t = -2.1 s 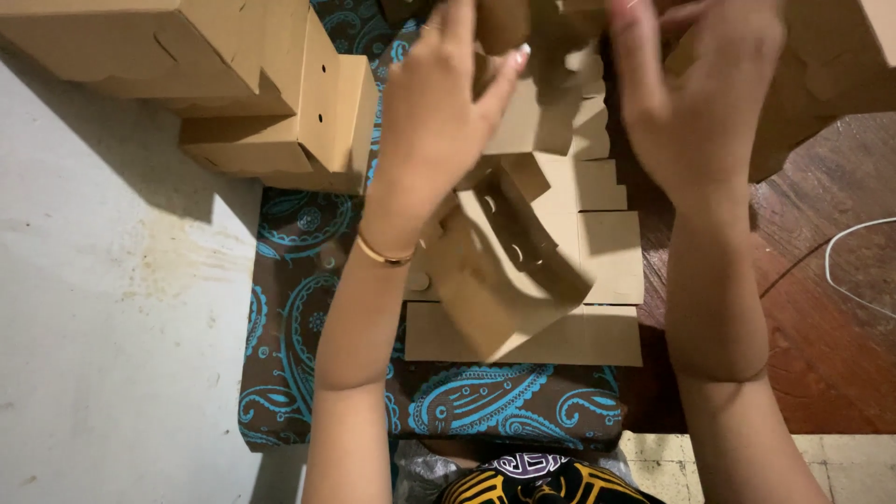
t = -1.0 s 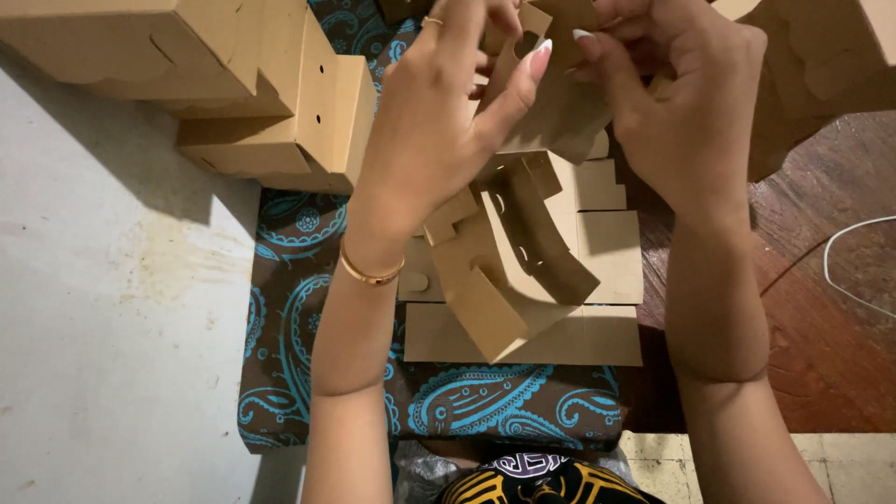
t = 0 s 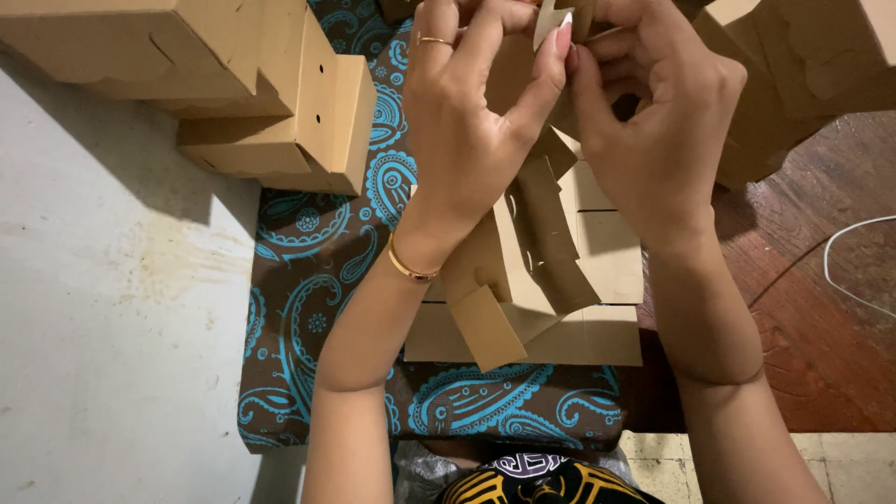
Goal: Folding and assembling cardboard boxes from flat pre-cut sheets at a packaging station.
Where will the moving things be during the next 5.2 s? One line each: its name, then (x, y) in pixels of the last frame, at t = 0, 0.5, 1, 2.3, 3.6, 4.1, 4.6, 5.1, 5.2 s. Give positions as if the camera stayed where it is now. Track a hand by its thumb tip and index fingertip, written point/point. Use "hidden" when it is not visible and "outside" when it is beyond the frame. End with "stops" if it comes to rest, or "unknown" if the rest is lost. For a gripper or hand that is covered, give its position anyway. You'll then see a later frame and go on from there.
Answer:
brown cardboard box with scalloped lid: (525, 182) (528, 175) (529, 175) (525, 154) (539, 148) (529, 82) (539, 92) (539, 126) (539, 123)
left hand: (559, 31)/(533, 32) (564, 31)/(540, 23) (570, 39)/(559, 12) (473, 13)/outside (514, 118)/(516, 103) (456, 33)/(456, 32) (465, 48)/(462, 57) (488, 84)/(513, 55) (478, 79)/(502, 57)
right hand: (577, 34)/(581, 36) (584, 32)/(592, 30) (598, 40)/(602, 18) (511, 195)/(521, 11) (571, 116)/(564, 95) (544, 110)/(657, 30) (576, 104)/outside (538, 145)/(561, 16) (544, 149)/(565, 15)

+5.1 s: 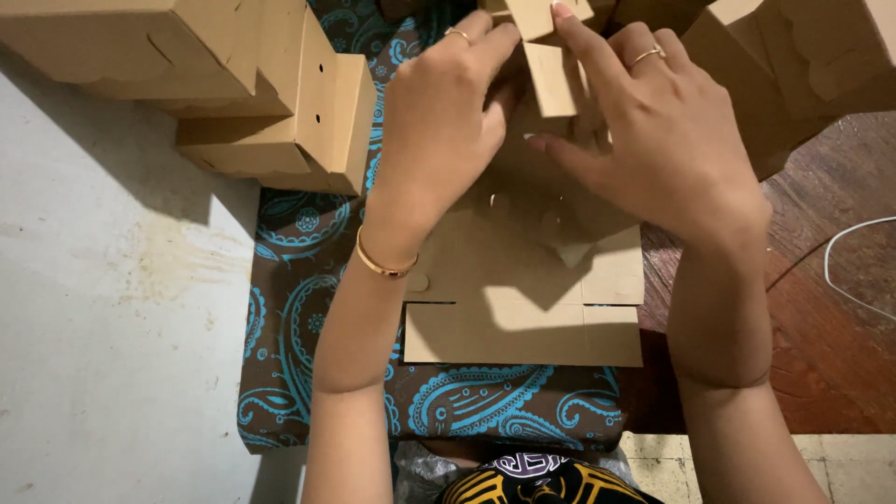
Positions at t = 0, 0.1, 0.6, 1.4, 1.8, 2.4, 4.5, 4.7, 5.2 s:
brown cardboard box with scalloped lid: (539, 126) (539, 123) (547, 98) (558, 85) (553, 127) (553, 127) (530, 99) (514, 119) (531, 147)
left hand: (488, 83)/(513, 55) (478, 79)/(502, 56) (458, 28)/(477, 19) (492, 51)/outside (546, 71)/outside (533, 95)/(563, 3) (473, 19)/outside (508, 61)/(474, 5) (560, 120)/(516, 46)
right hand: (538, 145)/(562, 15) (544, 149)/(566, 14) (576, 79)/(600, 41) (628, 20)/(651, 50) (614, 25)/(633, 59) (591, 56)/(612, 75) unknown

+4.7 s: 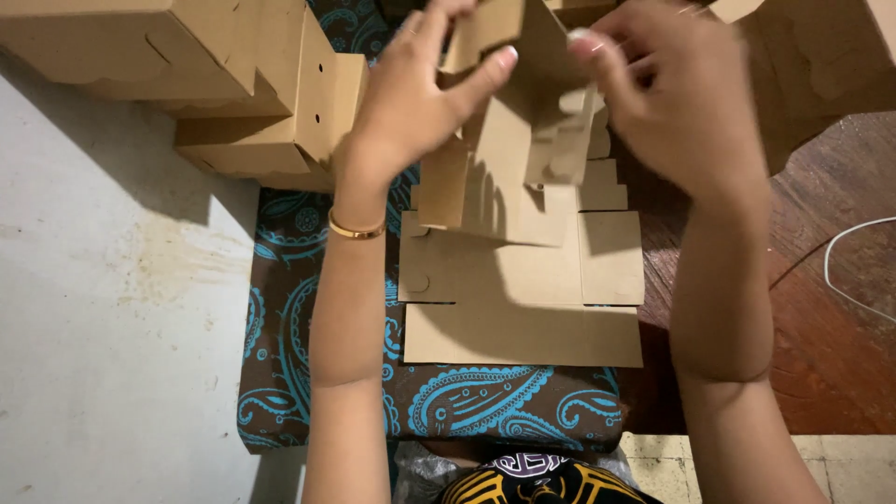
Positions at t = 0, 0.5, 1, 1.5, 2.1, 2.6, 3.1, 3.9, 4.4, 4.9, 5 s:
brown cardboard box with scalloped lid: (515, 119) (532, 147) (560, 118) (559, 104) (549, 105) (543, 139) (542, 132) (541, 117) (529, 110) (497, 89) (510, 103)
left hand: (509, 61)/(475, 5) (562, 120)/(517, 46) (554, 106)/(547, 64) (510, 45)/(513, 48) (520, 46)/(519, 50) (554, 80)/(527, 64) (550, 74)/(528, 54) (555, 60)/(537, 40) (532, 32)/(533, 2) (529, 38)/outside (534, 42)/outside
right hand: (586, 33)/(586, 46) (586, 23)/(587, 29) outside outside/(609, 28) (563, 46)/(589, 32) (562, 62)/(565, 48) (569, 64)/(566, 43) (567, 62)/(555, 23) (540, 60)/(533, 13) (576, 59)/(534, 1) (578, 59)/(538, 1)

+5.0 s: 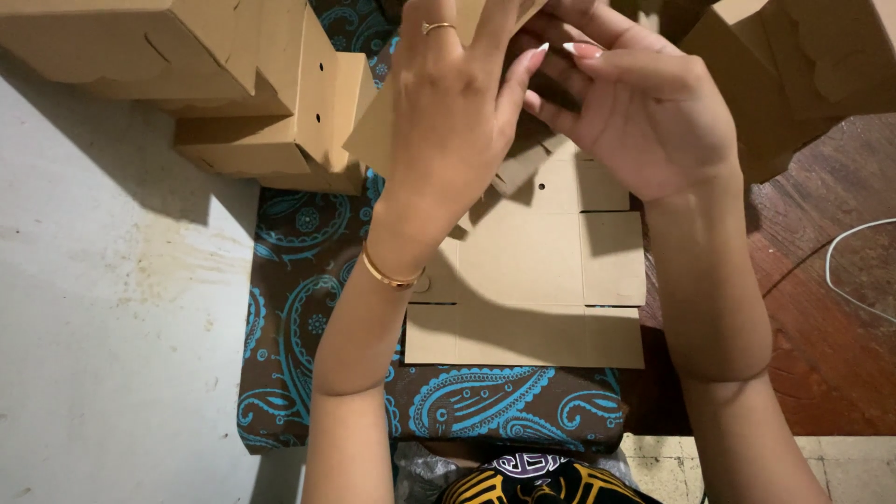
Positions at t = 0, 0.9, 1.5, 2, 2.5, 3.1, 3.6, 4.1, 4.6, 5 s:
brown cardboard box with scalloped lid: (511, 105) (540, 127) (526, 113) (516, 127) (495, 156) (510, 170) (511, 170) (517, 156) (532, 143) (534, 142)
left hand: (535, 43)/outside (520, 99)/(537, 89) (468, 7)/(433, 21) (466, 12)/outside outside/(390, 66) outside/(388, 56) (423, 3)/(400, 56) (506, 34)/(514, 19) (491, 14)/(489, 6) (476, 5)/(476, 13)
right hand: (579, 61)/(539, 3) (530, 128)/(559, 13) (565, 68)/(603, 11) (575, 44)/outside (512, 154)/(508, 35) (555, 170)/(540, 62) (593, 151)/(564, 92) (574, 101)/(583, 76) (572, 76)/(596, 76) (575, 91)/(589, 82)

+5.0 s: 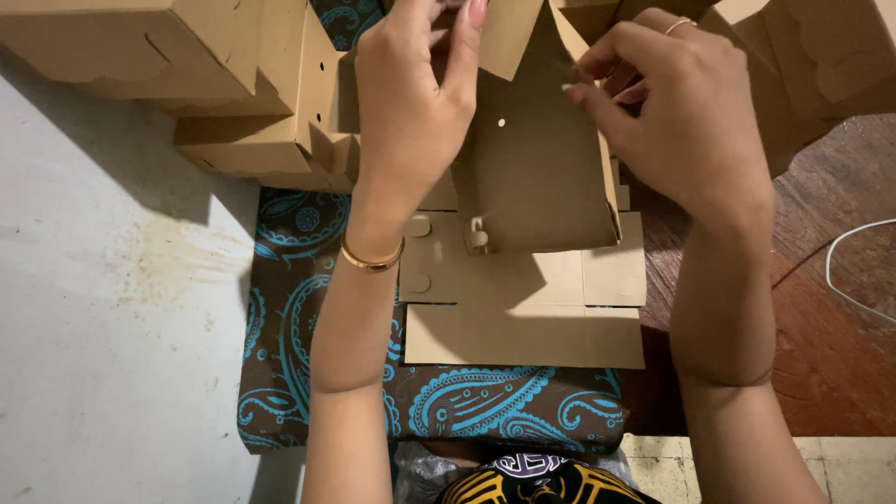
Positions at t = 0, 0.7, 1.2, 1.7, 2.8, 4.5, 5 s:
brown cardboard box with scalloped lid: (535, 140) (548, 161) (548, 161) (549, 161) (546, 141) (556, 137) (566, 140)
left hand: (477, 2)/(477, 11) (564, 63)/(568, 43) (560, 53)/(573, 28) (561, 65)/(573, 11) (540, 52)/(552, 8) (440, 13)/outside (489, 29)/outside
right hand: (576, 89)/(590, 80) (613, 20)/(643, 73) (607, 10)/(632, 64) (613, 13)/(637, 68) (596, 7)/(611, 25) (786, 13)/outside outside

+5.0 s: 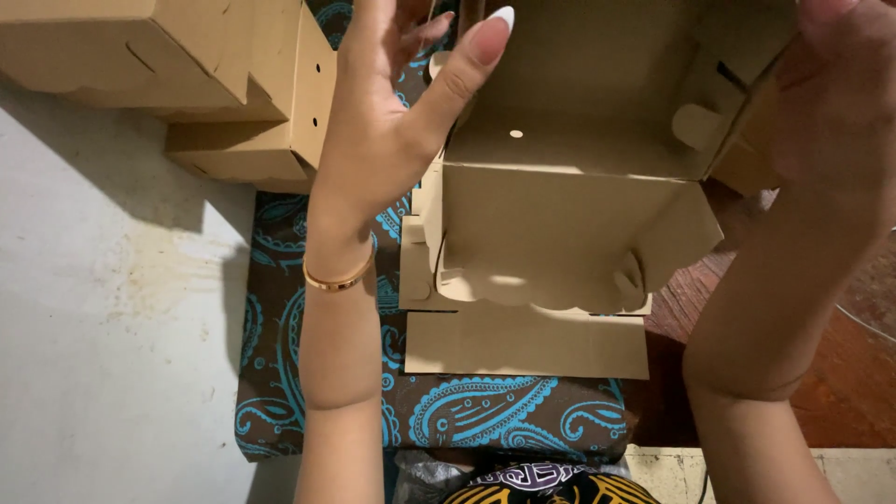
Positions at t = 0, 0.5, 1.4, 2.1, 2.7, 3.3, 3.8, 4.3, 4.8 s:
brown cardboard box with scalloped lid: (574, 147) (528, 88) (530, 101) (566, 110) (561, 110) (559, 110) (552, 102) (544, 108) (549, 100)
right hand: outside (695, 2)/(647, 9) outside/(744, 4) (626, 4)/(638, 34) (618, 20)/(608, 54) (592, 39)/(608, 35) (596, 33)/(648, 28) (580, 56)/(562, 42) (757, 44)/(760, 10)

